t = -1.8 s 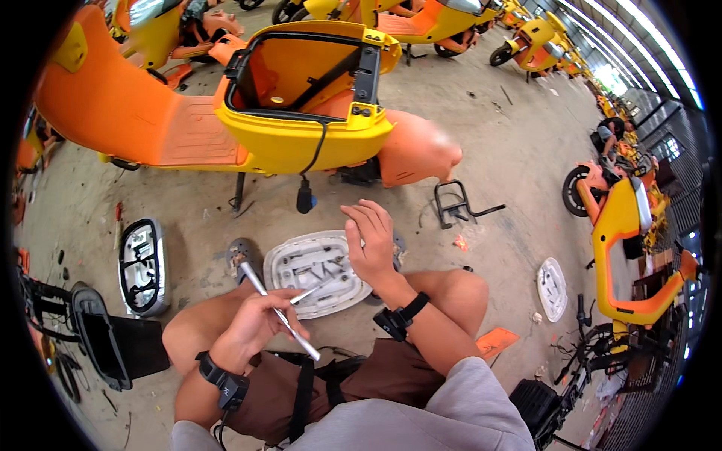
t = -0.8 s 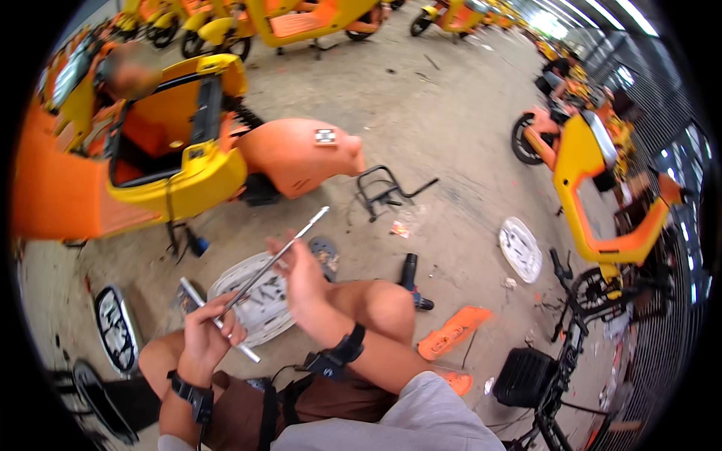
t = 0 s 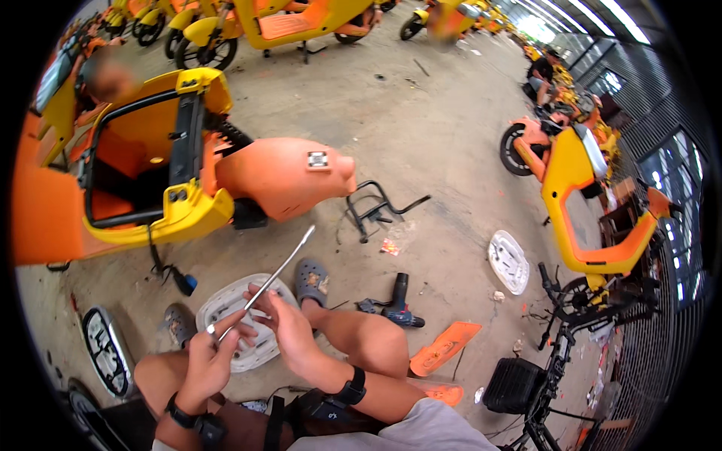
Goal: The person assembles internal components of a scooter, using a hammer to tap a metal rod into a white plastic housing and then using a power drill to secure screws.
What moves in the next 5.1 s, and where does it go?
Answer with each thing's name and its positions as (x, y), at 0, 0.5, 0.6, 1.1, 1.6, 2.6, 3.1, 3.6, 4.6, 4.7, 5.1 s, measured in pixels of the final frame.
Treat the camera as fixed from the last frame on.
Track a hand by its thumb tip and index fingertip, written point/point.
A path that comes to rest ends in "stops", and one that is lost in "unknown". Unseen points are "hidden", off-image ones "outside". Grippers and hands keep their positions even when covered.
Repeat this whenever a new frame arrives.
silver T-handle socket wrench: (264, 286) (282, 316) (278, 289) (284, 307) (268, 287) (269, 273) (271, 265) (281, 267) (267, 264) (268, 267) (265, 285)
left hand: (239, 333)/(248, 314) (264, 349)/(269, 320) (272, 357)/(271, 321) (255, 360)/(260, 352) (266, 367)/(265, 363) (267, 373)/(263, 368) (262, 374)/(260, 371) (262, 375)/(259, 373) (259, 376)/(256, 374) (258, 376)/(254, 374) (269, 380)/(262, 379)
right hand: (275, 293)/(255, 287) (266, 308)/(258, 316) (277, 296)/(267, 303) (297, 293)/(289, 300) (270, 299)/(278, 302) (276, 275)/(263, 274) (268, 271)/(266, 271) (278, 282)/(283, 282) (271, 284)/(276, 281) (271, 284)/(275, 282) (271, 302)/(282, 302)

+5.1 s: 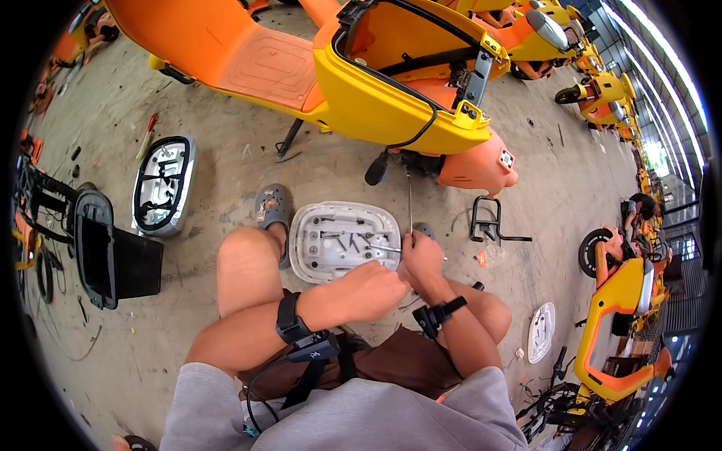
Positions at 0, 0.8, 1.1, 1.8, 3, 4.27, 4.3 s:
silver T-handle socket wrench: (410, 220) (462, 267) (450, 263) (418, 241) (357, 188) (332, 128) (329, 129)
red-handled claw hammer: hidden hidden hidden (442, 377) hidden (555, 230) (544, 218)
left hand: (397, 297)/(387, 293) (411, 294)/(414, 276) (434, 308)/(443, 269) (385, 265)/(393, 240) (278, 226)/(299, 220) (294, 162)/(297, 169) (290, 163)/(291, 172)
right hand: (407, 236)/(411, 242) (519, 298)/(470, 291) (396, 312)/(426, 281) (498, 386)/(493, 380) (410, 361)/(414, 358) (535, 266)/(551, 231) (527, 258)/(544, 222)

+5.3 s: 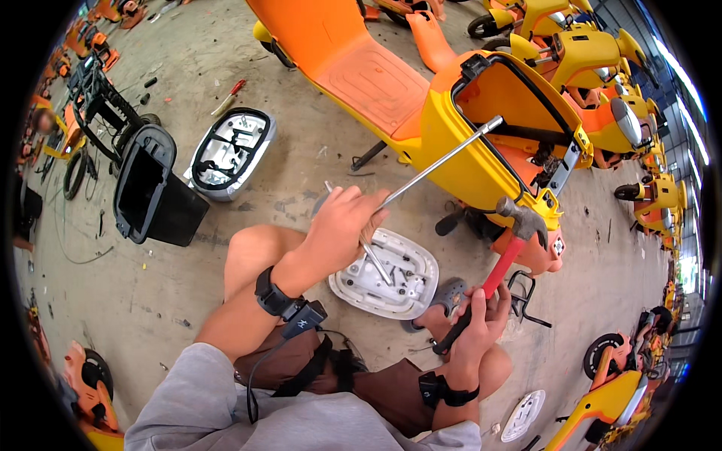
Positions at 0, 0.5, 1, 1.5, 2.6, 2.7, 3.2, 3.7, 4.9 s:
silver T-handle socket wrench: (420, 177) (450, 143) (435, 139) (333, 232) (341, 315) (346, 308) (352, 289) (348, 286) (342, 279)
red-handled claw hammer: (500, 271) (522, 286) (518, 289) (486, 301) (455, 295) (456, 296) (430, 301) (386, 306) (434, 286)
left hand: (384, 215)/(388, 192) (414, 215)/(408, 185) (408, 223)/(408, 191) (322, 249)/(341, 251) (341, 309)/(342, 318) (343, 304)/(344, 313) (340, 287)/(340, 291) (330, 284)/(321, 287) (325, 278)/(315, 283)
right hand: (483, 290)/(496, 277) (504, 298)/(516, 286) (499, 300)/(508, 287) (462, 318)/(490, 300) (447, 310)/(442, 306) (447, 310)/(443, 305) (420, 307)/(417, 310) (386, 309)/(384, 314) (409, 296)/(404, 300)

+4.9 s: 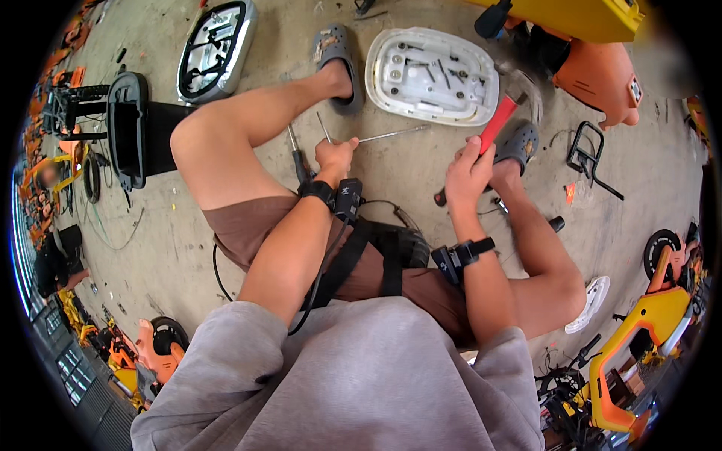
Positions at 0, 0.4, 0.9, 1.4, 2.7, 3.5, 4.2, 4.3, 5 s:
silver T-handle socket wrench: (377, 138) (379, 140) (380, 140) (372, 143) (437, 147) (395, 153) (389, 146) (388, 146) (385, 140)
red-handled claw hammer: (492, 130) (499, 127) (488, 130) (427, 163) (459, 170) (461, 177) (462, 153) (444, 167) (466, 147)
left hand: (356, 140)/(345, 149) (358, 142)/(346, 150) (358, 142)/(347, 153) (360, 144)/(350, 154) (429, 171)/(420, 177) (379, 152)/(366, 160) (363, 143)/(347, 151) (361, 145)/(346, 155) (359, 141)/(340, 149)
right hand: (462, 143)/(456, 150) (468, 139)/(463, 145) (457, 142)/(455, 151) (433, 159)/(434, 169) (451, 168)/(446, 174) (455, 177)/(450, 187) (442, 171)/(446, 172) (438, 176)/(441, 179) (446, 158)/(449, 161)

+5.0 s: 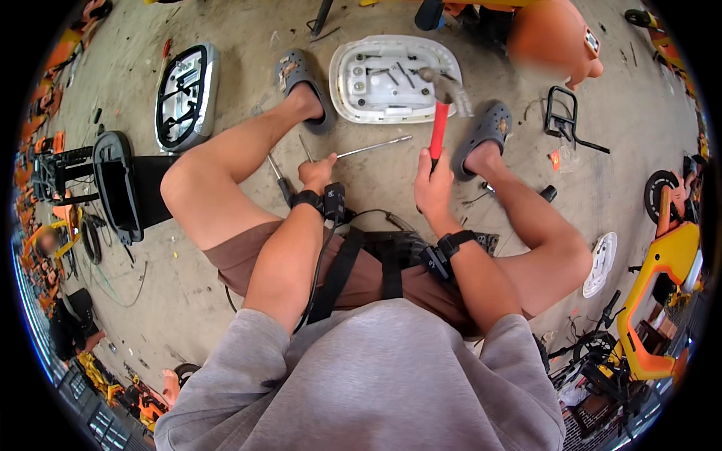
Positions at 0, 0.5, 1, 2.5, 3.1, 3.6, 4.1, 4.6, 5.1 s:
silver T-handle socket wrench: (361, 150) (357, 148) (351, 154) (385, 135) (380, 129) (376, 132) (379, 132) (389, 136) (395, 139)
red-handled claw hammer: (437, 138) (445, 143) (408, 167) (480, 279) (471, 290) (469, 287) (484, 278) (489, 274) (499, 269)
left hand: (336, 157)/(321, 168) (332, 155)/(316, 170) (332, 157)/(320, 171) (392, 156)/(393, 145) (384, 147)/(380, 129) (381, 149)/(382, 130) (376, 151)/(376, 135) (385, 151)/(383, 141) (392, 153)/(389, 144)
right hand: (420, 153)/(424, 156) (430, 156)/(431, 160) (409, 170)/(416, 172) (466, 303)/(475, 298) (461, 308)/(470, 300) (460, 308)/(473, 298) (494, 288)/(494, 295) (508, 271)/(507, 282) (513, 255)/(515, 265)

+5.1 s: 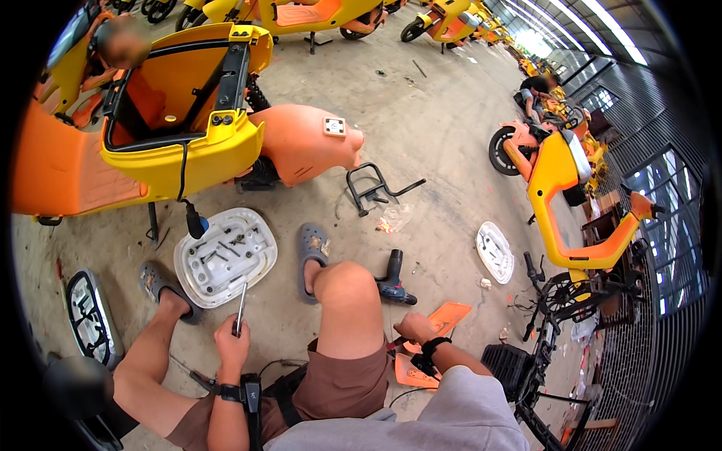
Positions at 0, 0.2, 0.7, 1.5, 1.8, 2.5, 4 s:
red-handled claw hammer: (398, 342) (404, 337) (410, 344) (405, 351) (409, 350) (403, 368) (383, 343)
right hand: (399, 325)/(409, 329) (409, 314)/(414, 315) (427, 322)/(431, 327) (420, 339)/(426, 344) (416, 343)/(424, 346) (407, 374)/(412, 376) (372, 358)/(382, 362)

